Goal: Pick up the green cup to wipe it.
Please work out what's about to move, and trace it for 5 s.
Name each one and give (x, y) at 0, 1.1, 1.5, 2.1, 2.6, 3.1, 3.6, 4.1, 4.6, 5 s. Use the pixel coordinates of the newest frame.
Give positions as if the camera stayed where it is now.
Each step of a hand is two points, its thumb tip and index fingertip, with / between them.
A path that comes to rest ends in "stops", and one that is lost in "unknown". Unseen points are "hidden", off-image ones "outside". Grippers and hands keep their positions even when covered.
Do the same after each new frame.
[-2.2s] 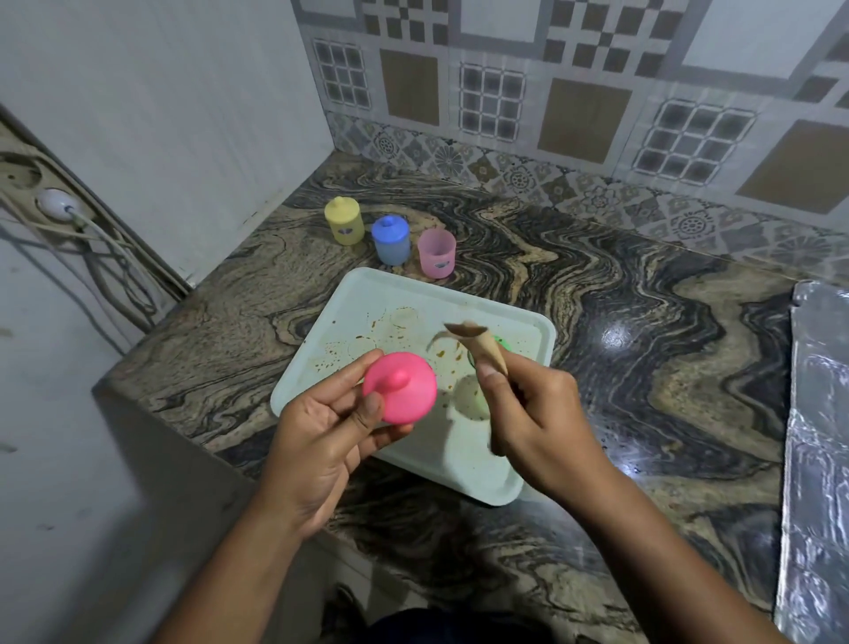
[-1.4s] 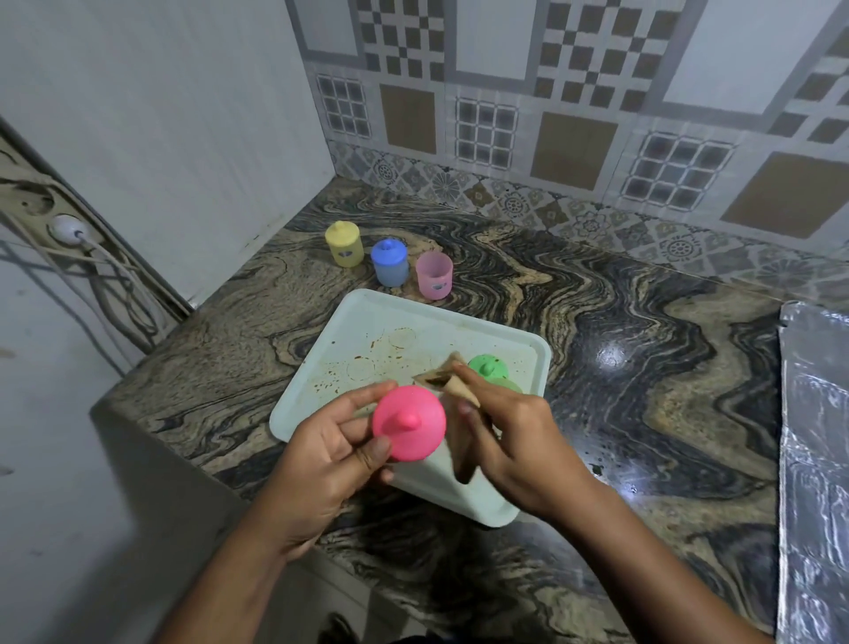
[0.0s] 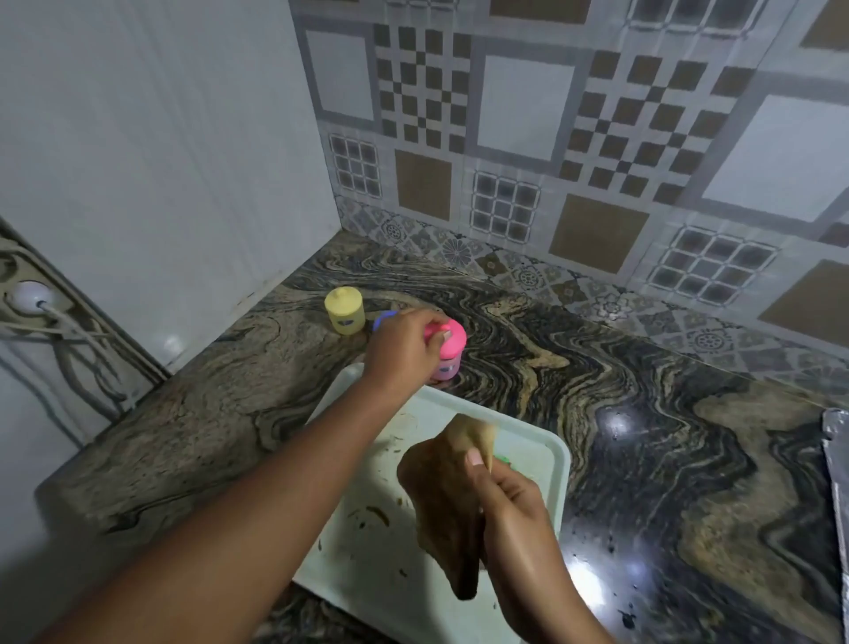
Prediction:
brown wiping cloth: (446, 494) (502, 476) (534, 473) (589, 577) (580, 521) (536, 499) (485, 547) (516, 472) (488, 629) (473, 477)
translucent green cup: (485, 543) (485, 543) (485, 543) (514, 537) (505, 515) (480, 497) (423, 479) (463, 536) (392, 491) (453, 536)
left hand: (444, 331)/(443, 319) (444, 346)/(448, 323) (442, 340)/(438, 316) (489, 559)/(509, 535) (477, 503)/(487, 510) (485, 556)/(463, 451) (444, 535)/(412, 445) (481, 612)/(449, 489) (420, 551)/(375, 467) (458, 597)/(432, 487)
right hand: (464, 439)/(435, 475) (527, 438)/(488, 469) (563, 424)/(523, 457) (615, 535)/(566, 547) (600, 491)/(562, 520) (546, 472)/(510, 515) (510, 590)/(476, 540) (513, 510)/(488, 514) (522, 609)/(477, 604) (488, 515)/(456, 511)

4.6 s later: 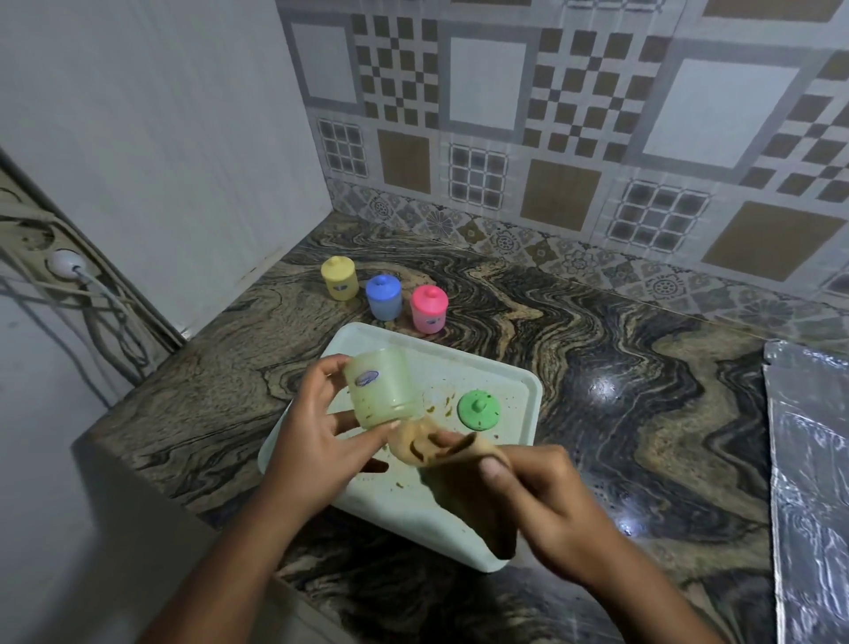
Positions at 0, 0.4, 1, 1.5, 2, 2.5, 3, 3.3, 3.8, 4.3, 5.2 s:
brown wiping cloth: (458, 471) (443, 362) (453, 453) (459, 365) (443, 476) (432, 369) (474, 440) (433, 364) (453, 481) (429, 362) (396, 354)
translucent green cup: (382, 388) (434, 420) (403, 396) (427, 410) (383, 380) (416, 396) (380, 390) (418, 404) (365, 375) (410, 401) (382, 402)
left hand: (406, 431)/(367, 367) (437, 460)/(414, 382) (419, 443)/(391, 374) (428, 457)/(407, 383) (396, 425)/(366, 347) (423, 440)/(396, 370) (392, 433)/(369, 357) (417, 453)/(399, 374) (391, 419)/(352, 334) (426, 443)/(396, 358) (392, 425)/(382, 349)
right hand: (482, 453)/(450, 458) (454, 386)/(431, 391) (475, 457)/(447, 449) (462, 384)/(440, 399) (453, 466)/(434, 483) (441, 394)/(418, 354) (508, 399)/(480, 427) (446, 389)/(422, 394) (485, 437)/(450, 445) (454, 384)/(439, 404) (415, 381)/(394, 347)

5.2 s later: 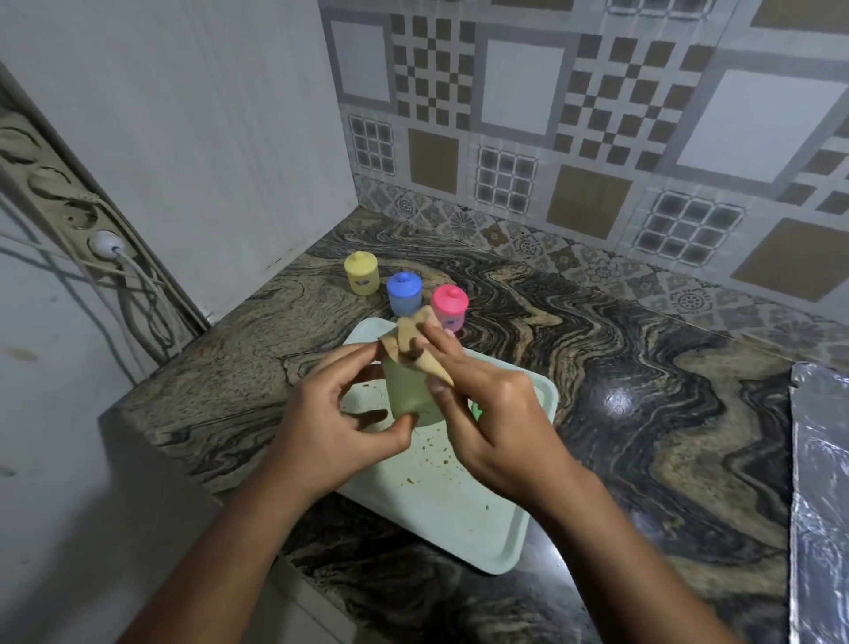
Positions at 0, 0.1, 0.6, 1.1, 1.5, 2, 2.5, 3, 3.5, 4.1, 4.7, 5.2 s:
brown wiping cloth: (419, 349) (415, 355) (459, 403) (405, 381) (472, 393) (423, 391) (491, 389) (417, 374) (486, 385) (461, 392) (447, 370) (425, 348)
translucent green cup: (411, 393) (406, 395) (382, 374) (377, 374) (392, 381) (387, 380) (407, 384) (407, 404) (423, 394) (406, 383) (404, 377) (415, 391)
left hand: (412, 418)/(407, 344) (409, 413)/(402, 340) (385, 409)/(371, 336) (396, 406)/(371, 340) (400, 415)/(374, 353) (407, 419)/(380, 345) (410, 421)/(386, 344) (424, 426)/(414, 370) (422, 432)/(406, 347) (415, 425)/(387, 353) (413, 422)/(383, 348) (428, 425)/(402, 354)
right hand: (437, 377)/(417, 343) (434, 392)/(416, 353) (478, 364)/(479, 412) (438, 410)/(419, 394) (487, 361)/(493, 407) (441, 410)/(422, 373) (517, 344)/(494, 380) (441, 407)/(419, 372) (509, 361)/(492, 405) (473, 414)/(452, 390) (456, 395)/(443, 393) (434, 382)/(428, 333)

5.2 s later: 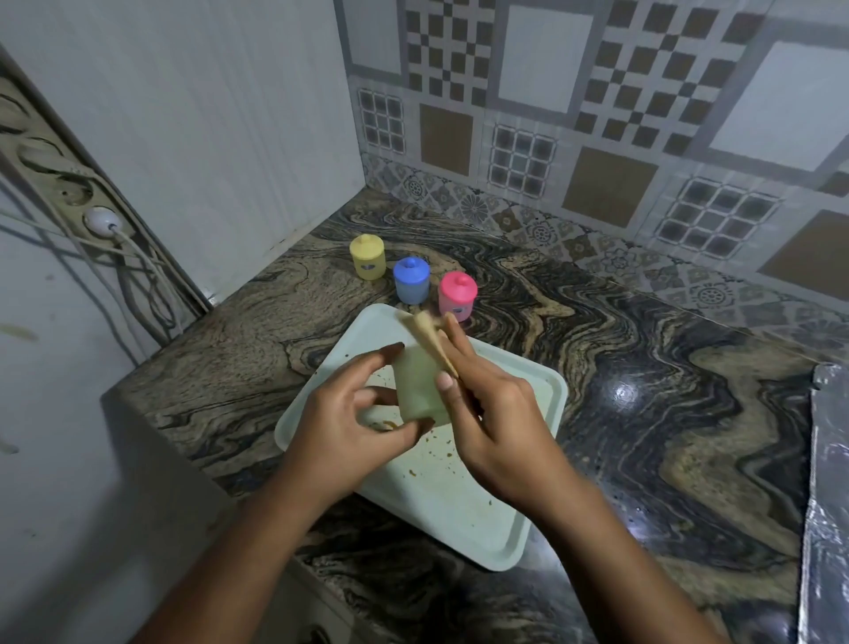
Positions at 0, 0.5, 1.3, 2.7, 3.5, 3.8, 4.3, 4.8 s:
brown wiping cloth: (432, 343) (478, 399) (488, 386) (476, 350) (472, 323) (461, 336) (480, 450) (427, 350)
translucent green cup: (421, 386) (382, 356) (406, 374) (437, 378) (419, 376) (424, 385) (401, 383) (411, 397)
left hand: (433, 424)/(407, 347) (394, 407)/(355, 327) (416, 426)/(380, 329) (441, 436)/(408, 331) (433, 422)/(405, 331) (434, 428)/(409, 334) (416, 426)/(395, 340) (430, 435)/(407, 349)
right hand: (441, 379)/(435, 326) (512, 367)/(476, 378) (524, 339)/(487, 361) (493, 343)/(468, 386) (470, 350)/(487, 398) (458, 377)/(487, 416) (511, 432)/(492, 466) (440, 391)/(453, 420)

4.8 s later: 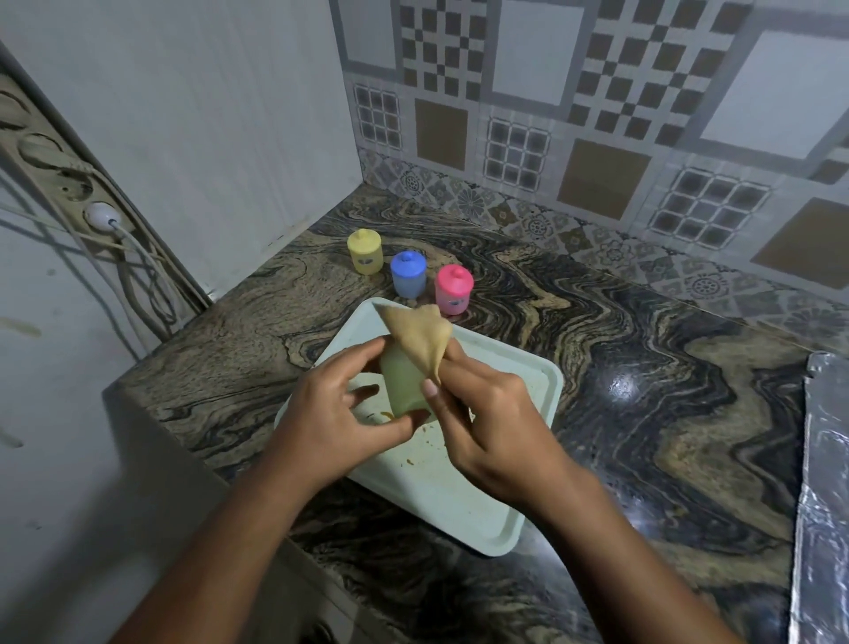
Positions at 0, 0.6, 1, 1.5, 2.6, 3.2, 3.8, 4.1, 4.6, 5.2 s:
brown wiping cloth: (421, 336) (511, 362) (405, 341) (452, 347) (403, 339) (492, 362) (455, 415) (488, 403) (489, 354) (525, 370)
translucent green cup: (405, 381) (399, 361) (396, 382) (400, 360) (408, 389) (396, 357) (373, 314) (390, 293) (424, 309) (480, 351)
left hand: (424, 418)/(400, 334) (408, 401)/(384, 311) (428, 407)/(403, 339) (417, 404)/(386, 320) (419, 424)/(400, 358) (403, 404)/(373, 319) (391, 356)/(328, 255) (398, 342)/(331, 227) (414, 354)/(357, 233) (487, 390)/(455, 304)
right hand: (433, 376)/(446, 404) (531, 354)/(503, 393) (431, 391)/(419, 381) (458, 391)/(448, 420) (441, 396)/(424, 349) (535, 335)/(509, 366) (475, 390)/(474, 439) (524, 365)/(486, 377) (522, 306)/(485, 320) (527, 340)/(521, 389)

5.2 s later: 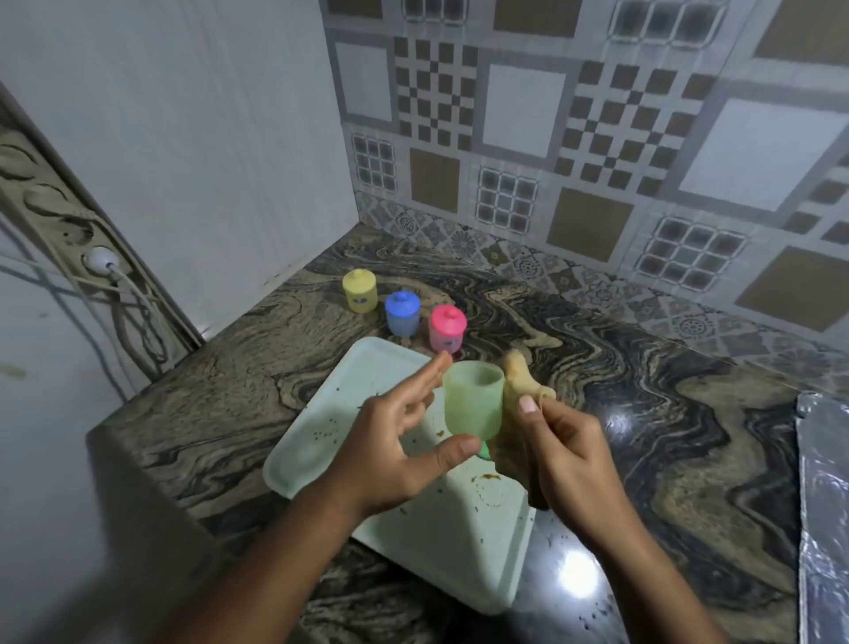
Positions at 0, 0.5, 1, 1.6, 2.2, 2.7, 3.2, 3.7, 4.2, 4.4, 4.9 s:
brown wiping cloth: (519, 418) (540, 362) (529, 367) (537, 373) (552, 415) (525, 394) (469, 380) (465, 387) (507, 385) (468, 405) (493, 400)
translucent green cup: (474, 400) (514, 337) (504, 346) (497, 347) stops
green lid: (484, 451) (484, 451) (484, 451) (484, 451) (495, 436) (493, 421) (440, 395) (433, 402) (428, 417) (431, 420) (438, 430)
left hand: (481, 441)/(449, 351) (527, 358)/(496, 314) (509, 371)/(489, 333) (491, 357)/(493, 356) (501, 429)/(498, 407) (482, 416)/(490, 407) (442, 405)/(430, 376) (433, 419)/(423, 377) (415, 430)/(425, 400) (418, 423)/(434, 403) (420, 435)/(431, 393)
right hand: (519, 389)/(515, 436) (541, 340)/(541, 368) (547, 341)/(534, 362) (559, 344)/(540, 361) (573, 393)/(546, 389) (517, 418)/(527, 454) (462, 420)/(456, 427) (466, 413)/(470, 453) (509, 411)/(516, 454) (468, 440)/(475, 484) (493, 425)/(505, 462)

